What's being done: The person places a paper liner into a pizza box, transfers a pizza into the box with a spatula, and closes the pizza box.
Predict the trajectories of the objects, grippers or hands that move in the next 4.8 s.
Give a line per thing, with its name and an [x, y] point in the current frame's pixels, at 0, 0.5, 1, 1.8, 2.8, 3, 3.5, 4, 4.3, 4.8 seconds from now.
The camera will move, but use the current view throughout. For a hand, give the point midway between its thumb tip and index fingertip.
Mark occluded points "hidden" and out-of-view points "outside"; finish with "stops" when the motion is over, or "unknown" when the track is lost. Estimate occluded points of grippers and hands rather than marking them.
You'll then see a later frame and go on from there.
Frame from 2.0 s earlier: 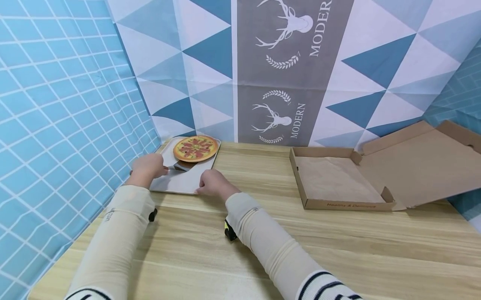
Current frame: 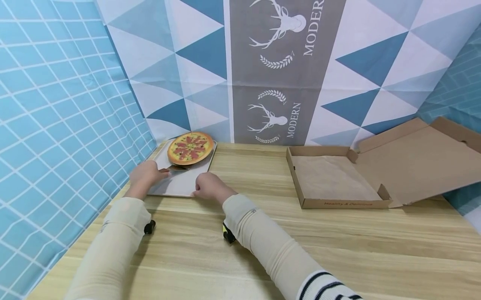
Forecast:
round pizza: [190, 148] [190, 148] [190, 150] [197, 153] [218, 159] [223, 161] [238, 164] [253, 166] [263, 166] [279, 167]
metal spatula with wooden handle: [174, 167] [173, 167] [172, 169] [177, 170] [194, 176] [198, 177] [212, 178] [224, 179] [233, 179] [248, 177]
left hand: [157, 177] [154, 175] [151, 179] [154, 181] [171, 185] [175, 187] [187, 187] [201, 187] [208, 185] [223, 181]
right hand: [190, 196] [190, 197] [194, 196] [211, 194] [245, 191] [251, 190] [271, 191] [287, 190] [300, 189] [324, 186]

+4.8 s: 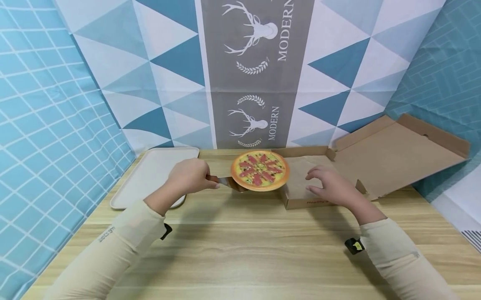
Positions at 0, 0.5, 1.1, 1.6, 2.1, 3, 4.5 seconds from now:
round pizza: [260, 170] [273, 170] [288, 166] [296, 162] [302, 162] [311, 170] [310, 173]
metal spatula with wooden handle: [230, 182] [242, 181] [256, 176] [265, 172] [272, 171] [283, 177] [283, 178]
left hand: [205, 188] [217, 185] [232, 180] [244, 176] [254, 173] [269, 178] [271, 177]
right hand: [305, 185] [324, 182] [340, 182] [353, 180] [359, 182] [367, 188] [358, 192]

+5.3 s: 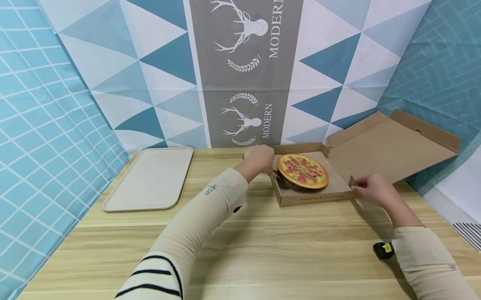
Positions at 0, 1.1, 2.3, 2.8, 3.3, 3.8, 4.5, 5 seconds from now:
metal spatula with wooden handle: [277, 174] [281, 173] [277, 169] [275, 170] [272, 171] [265, 171] [258, 169] [250, 171]
left hand: [265, 171] [269, 170] [267, 158] [259, 155] [254, 154] [247, 153] [236, 152] [225, 159]

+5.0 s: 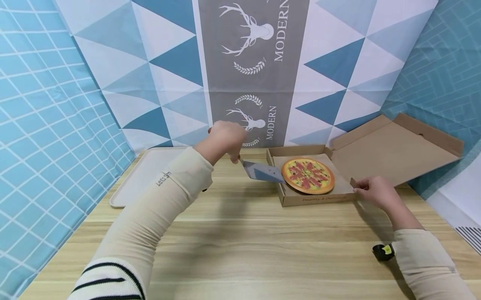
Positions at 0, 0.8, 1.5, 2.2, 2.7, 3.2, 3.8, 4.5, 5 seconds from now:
metal spatula with wooden handle: [254, 170] [245, 174] [228, 171] [207, 175] [196, 181] [185, 183] [170, 181] [150, 179] [141, 180]
left hand: [230, 158] [220, 175] [203, 183] [182, 190] [171, 198] [159, 201] [145, 200] [129, 197] [121, 194]
right hand: [353, 191] [353, 191] [353, 190] [354, 190] [350, 185] [337, 187] [323, 190] [315, 192] [313, 193]

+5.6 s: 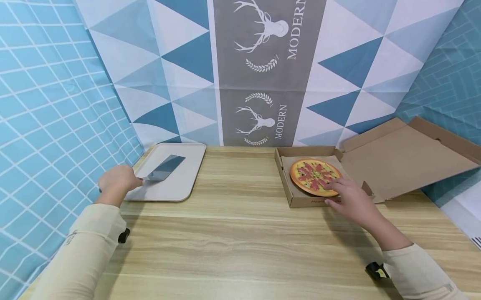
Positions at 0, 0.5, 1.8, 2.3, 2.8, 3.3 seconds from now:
left hand: [131, 184] [133, 182] [169, 175] [200, 177] [228, 176] [254, 182]
right hand: [323, 197] [323, 198] [323, 196] [328, 192] [338, 187] [344, 186]

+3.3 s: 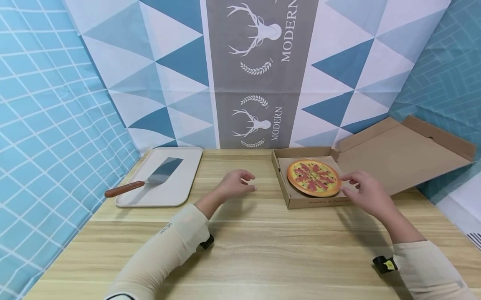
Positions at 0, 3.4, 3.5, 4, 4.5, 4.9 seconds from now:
left hand: [251, 184] [280, 183] [280, 183] [279, 191] [283, 197] [275, 187]

